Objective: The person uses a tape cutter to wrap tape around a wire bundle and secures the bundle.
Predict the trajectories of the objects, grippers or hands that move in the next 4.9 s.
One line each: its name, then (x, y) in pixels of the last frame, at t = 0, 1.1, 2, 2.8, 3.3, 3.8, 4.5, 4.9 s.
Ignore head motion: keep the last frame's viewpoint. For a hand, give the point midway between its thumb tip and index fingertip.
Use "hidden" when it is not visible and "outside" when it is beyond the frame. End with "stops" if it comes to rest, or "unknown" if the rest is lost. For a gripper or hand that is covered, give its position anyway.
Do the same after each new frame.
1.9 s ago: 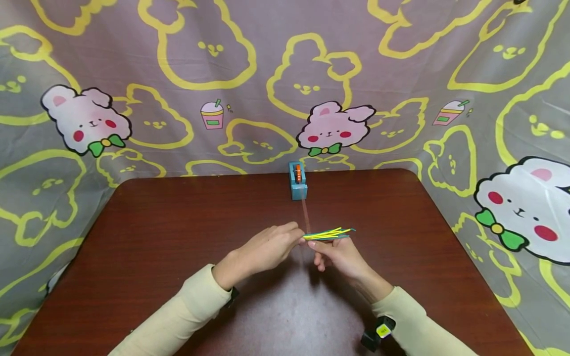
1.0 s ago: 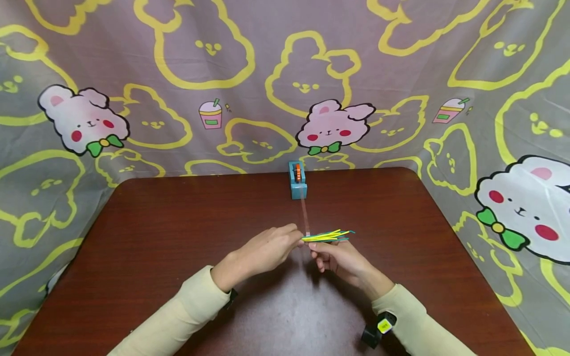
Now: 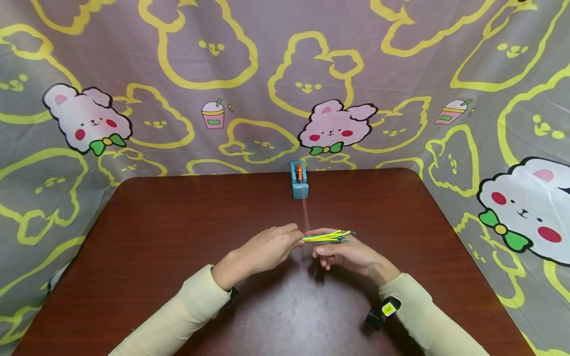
left hand: (301, 246) (303, 245) (305, 245) (294, 225) (297, 236) (298, 235) stops
right hand: (311, 245) (320, 249) (320, 245) (319, 241) (318, 238) (317, 233) (320, 221) (319, 233)

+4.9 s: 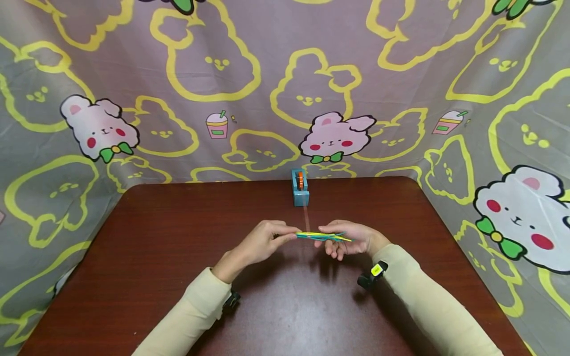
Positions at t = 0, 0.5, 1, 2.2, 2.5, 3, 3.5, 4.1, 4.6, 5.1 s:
left hand: (298, 237) (299, 236) (301, 237) (299, 233) (299, 239) (296, 238) (296, 236) (298, 237) (298, 236) (295, 219)
right hand: (319, 238) (319, 240) (321, 239) (319, 237) (318, 237) (317, 225) (316, 226) (316, 240) (317, 236) (320, 234)

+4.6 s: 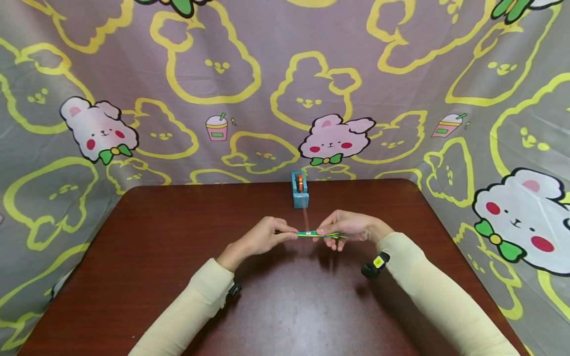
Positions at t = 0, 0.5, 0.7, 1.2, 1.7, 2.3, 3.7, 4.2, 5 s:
left hand: (298, 238) (295, 221) (290, 209) (299, 224) (301, 232) (299, 232) (301, 232) (299, 224) (297, 217)
right hand: (317, 238) (320, 236) (319, 235) (316, 233) (315, 232) (315, 229) (316, 230) (317, 228) (319, 226)

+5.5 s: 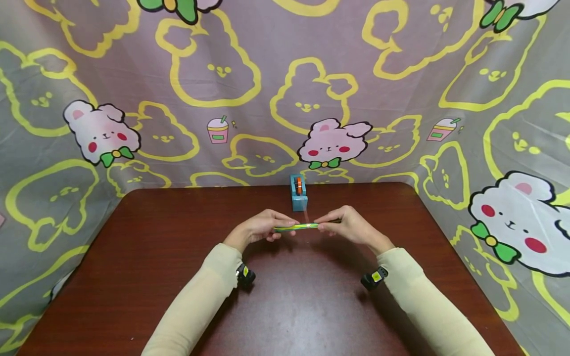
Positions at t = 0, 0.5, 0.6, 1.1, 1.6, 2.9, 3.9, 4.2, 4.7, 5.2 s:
right hand: (317, 228) (317, 216) (317, 215) (313, 219) (314, 225) (314, 224) (313, 211) (312, 218) stops

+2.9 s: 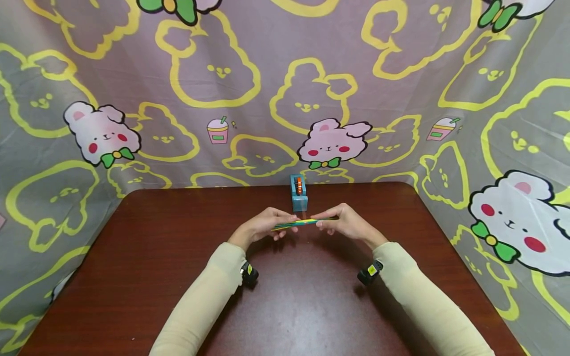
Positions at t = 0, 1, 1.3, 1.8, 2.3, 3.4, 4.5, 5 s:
right hand: (314, 224) (313, 211) (312, 218) stops

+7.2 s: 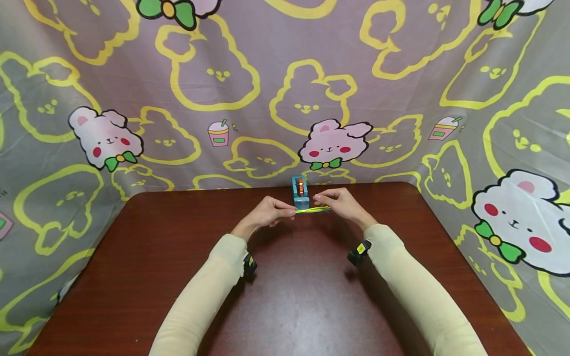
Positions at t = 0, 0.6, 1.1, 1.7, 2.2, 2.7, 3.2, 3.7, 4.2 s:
left hand: (296, 213) (294, 212) (295, 213) (292, 202) (291, 208) (293, 208) (293, 208) (293, 205) (291, 202)
right hand: (314, 199) (310, 212) (312, 212) (314, 211) (314, 210) (313, 209) (314, 201) (313, 205) (310, 201)

